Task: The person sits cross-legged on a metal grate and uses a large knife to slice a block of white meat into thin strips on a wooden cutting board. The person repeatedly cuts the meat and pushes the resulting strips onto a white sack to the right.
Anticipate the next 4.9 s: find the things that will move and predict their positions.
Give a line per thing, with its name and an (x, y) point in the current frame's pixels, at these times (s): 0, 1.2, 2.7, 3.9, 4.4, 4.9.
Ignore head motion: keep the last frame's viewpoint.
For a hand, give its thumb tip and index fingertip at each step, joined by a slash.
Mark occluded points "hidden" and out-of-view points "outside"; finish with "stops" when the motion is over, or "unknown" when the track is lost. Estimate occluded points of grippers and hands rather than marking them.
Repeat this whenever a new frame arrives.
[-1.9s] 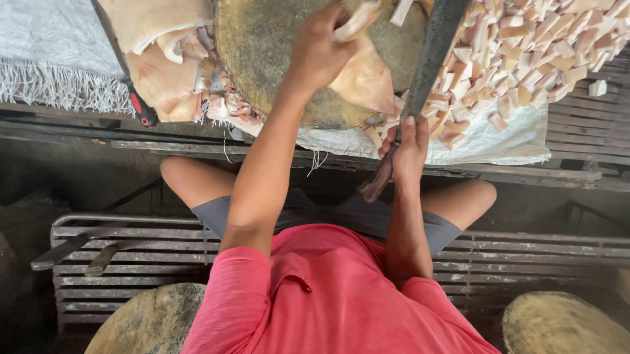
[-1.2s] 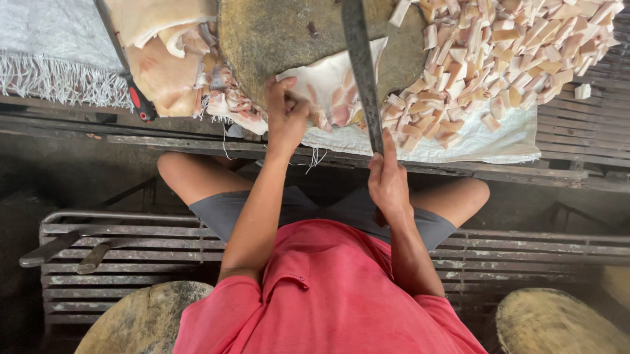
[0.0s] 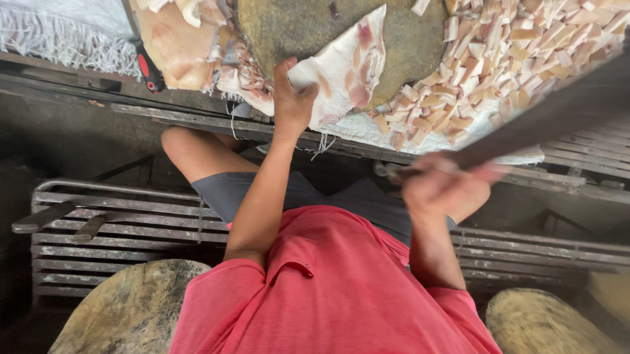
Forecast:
large machete knife: (522, 133) (385, 73) (427, 87) (511, 86) (378, 79) (375, 87)
triangular slab of pork fat: (340, 71) (329, 74) (322, 79) (342, 67) (339, 76) (347, 75)
left hand: (315, 86)/(296, 60) (323, 96)/(307, 78) (317, 88)/(314, 74) (336, 88)/(324, 75) (342, 93)/(327, 78) (323, 97)/(302, 82)
right hand: (418, 151)/(434, 132) (394, 142)/(404, 112) (405, 154)/(426, 129) (446, 164)/(489, 146) (387, 145)/(398, 114) (390, 149)/(397, 120)

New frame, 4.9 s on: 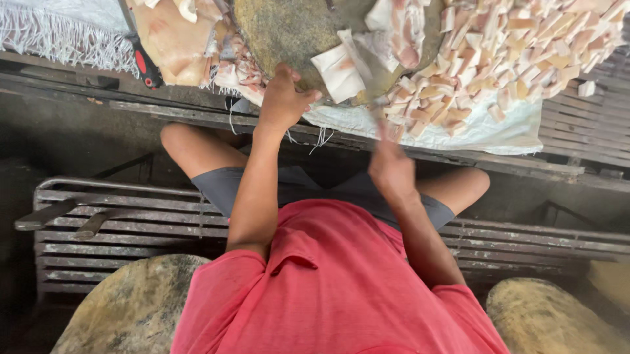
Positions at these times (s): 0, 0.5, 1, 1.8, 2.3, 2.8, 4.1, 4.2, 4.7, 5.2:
large machete knife: (368, 84) (394, 72) (440, 88) (386, 77) (358, 77) (353, 75) (352, 81) (353, 68) (397, 73) (355, 76)
triangular slab of pork fat: (340, 72) (352, 73) (368, 78) hidden hidden hidden hidden hidden hidden hidden
pink-streaked piece of pork fat: (402, 28) (402, 28) (421, 22) (329, 63) (322, 66) (317, 65) (321, 72) (318, 57) (335, 65) (327, 63)
left hand: (317, 94)/(295, 80) (348, 62)/(341, 41) (406, 3)/outside (316, 53)/(307, 43) (316, 74)/(303, 55) (315, 71)/(305, 55) (328, 74)/(320, 68) (327, 74)/(321, 64) (322, 89)/(305, 86) (337, 79)/(320, 58)
right hand: (385, 146)/(391, 116) (399, 145)/(413, 112) (425, 147)/(448, 118) (394, 148)/(407, 117) (376, 144)/(384, 112) (373, 149)/(381, 117) (376, 147)/(382, 115) (379, 147)/(385, 117) (402, 143)/(420, 109) (375, 149)/(384, 113)

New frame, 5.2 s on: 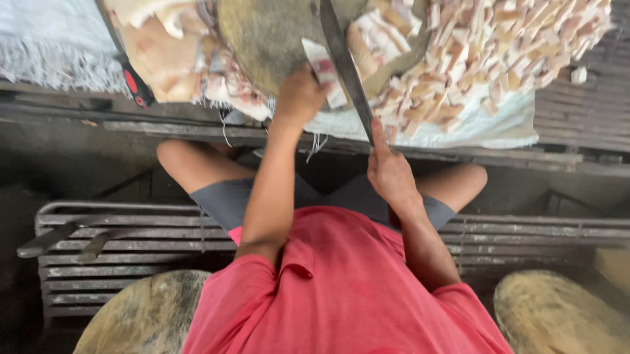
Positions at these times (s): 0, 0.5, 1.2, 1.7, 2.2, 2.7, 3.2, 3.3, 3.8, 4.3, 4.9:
large machete knife: (352, 84) (433, 52) (418, 82) (372, 103) (369, 118) (404, 103) (407, 91) (393, 101) (356, 101) (346, 76) (424, 97)
pink-streaked piece of pork fat: (325, 73) (346, 64) hidden hidden hidden hidden hidden hidden hidden hidden hidden
bunch of pork fat strips: (380, 39) (381, 44) (372, 46) (328, 66) (319, 65) (320, 46) hidden hidden hidden hidden hidden
square slab of white pork skin: (153, 10) (153, 10) (153, 10) (153, 10) (153, 10) (153, 10) (153, 10) (153, 10) outside outside (355, 10)
left hand: (336, 87)/(318, 68) (379, 88)/(332, 46) (377, 67)/(326, 42) (345, 65)/(289, 44) (318, 68)/(282, 46) (297, 56)/(310, 38) outside outside outside/(138, 2) outside (318, 46)/(284, 13)
right hand: (376, 155)/(383, 119) (450, 127)/(455, 91) (451, 155)/(451, 126) (413, 173)/(412, 148) (409, 180)/(405, 152) (412, 169)/(424, 141) (407, 159)/(420, 131) (397, 160)/(409, 130) (365, 151)/(373, 118) (358, 141)/(367, 106) (413, 161)/(432, 134)

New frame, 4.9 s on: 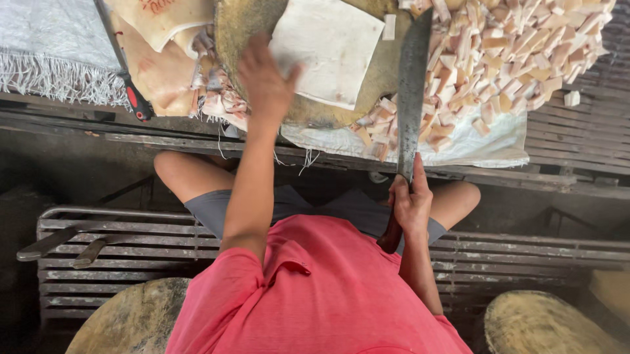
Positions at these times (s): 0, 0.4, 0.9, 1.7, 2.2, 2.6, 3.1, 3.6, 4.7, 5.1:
large machete knife: (409, 118) (381, 109) (399, 89) (359, 95) (491, 104) (355, 89) (385, 99) (343, 95) (513, 137) (349, 95)
square slab of white pork skin: (327, 49) (325, 67) (333, 68) (323, 89) (327, 96) (295, 102) (321, 98) (310, 100) (315, 89) (307, 95)
left hand: (307, 71)/(274, 40) (314, 87)/(304, 84) (326, 97)/(314, 89) (315, 121)/(306, 109) (318, 132)/(310, 123) (288, 124)/(283, 112) (291, 92)/(293, 81) (285, 95)/(285, 91) (295, 90)/(284, 89) (290, 90)/(281, 91)
right hand: (400, 180)/(418, 153) (383, 167)/(395, 140) (406, 166)/(424, 135) (373, 167)/(381, 141) (399, 162)/(427, 148) (373, 161)/(379, 131) (387, 159)/(399, 130) (363, 161)/(368, 132) (427, 168)/(469, 159) (370, 162)/(377, 132)

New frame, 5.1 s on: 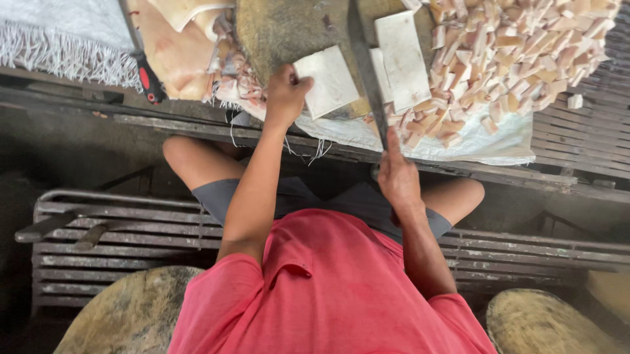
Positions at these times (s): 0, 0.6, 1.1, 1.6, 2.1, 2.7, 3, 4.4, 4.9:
large machete knife: (370, 84) (357, 80) (501, 82) (391, 89) (397, 109) (396, 126) (393, 118) (442, 124) (413, 98)
square slab of white pork skin: (326, 82) (327, 75) (326, 71) (339, 73) hidden hidden hidden hidden hidden
long rectangular piece of pork skin: (403, 60) (403, 60) (403, 60) (403, 60) (403, 60) (403, 60) (403, 60) (434, 53) (369, 76)
stack of white pork skin strips: (382, 75) (382, 75) (382, 75) (362, 69) (377, 60) (347, 77) (372, 70) hidden hidden
left hand: (308, 76)/(298, 76) (309, 76)/(301, 73) (305, 74)/(293, 63) (341, 86)/(322, 61) (387, 80)/(334, 42) (347, 84)/(343, 64) (376, 88)/(356, 57) (410, 48)/(399, 18) (327, 90)/(313, 68)
right hand: (386, 153)/(396, 123) (372, 157)/(379, 127) (411, 150)/(433, 128) (391, 159)/(405, 129) (404, 172)/(415, 147) (395, 179)/(410, 150) (397, 176)/(409, 147) (426, 181)/(447, 158) (406, 171)/(424, 144)

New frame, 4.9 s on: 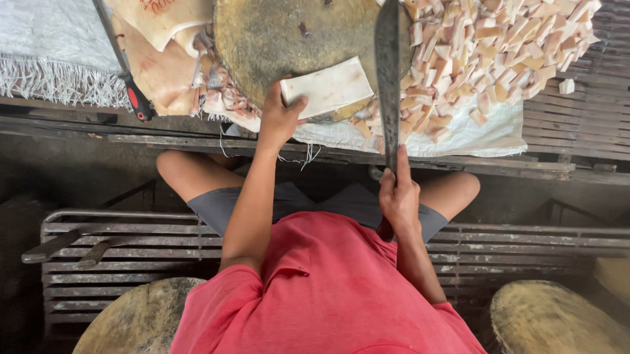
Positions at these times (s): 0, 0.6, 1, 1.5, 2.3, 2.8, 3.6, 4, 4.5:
large machete knife: (390, 103) (531, 148) (428, 92) (369, 92) (503, 118) (409, 96) (400, 111) (415, 115) (429, 115)
long rectangular piece of pork skin: (327, 88) (326, 94) (320, 96) (312, 95) (319, 96) (319, 101) hidden hidden hidden
handful of short pork skin pieces: hidden hidden (355, 83) (355, 83) (355, 83) (355, 83) (361, 81) (378, 84) (388, 64)
left hand: (306, 101)/(292, 80) (302, 103)/(289, 81) (306, 100)/(293, 80) (303, 101)/(296, 82) (313, 109)/(288, 78) (330, 114)/(305, 78) (366, 67)/(316, 42) (390, 82)/(359, 33) (387, 80)/(384, 39)
right hand: (389, 174)/(405, 147) (427, 168)/(464, 157) (417, 162)/(439, 136) (387, 164)/(396, 134) (416, 176)/(428, 161) (406, 165)/(419, 138) (404, 164)/(413, 136) (414, 162)/(426, 137) (419, 164)/(433, 139)

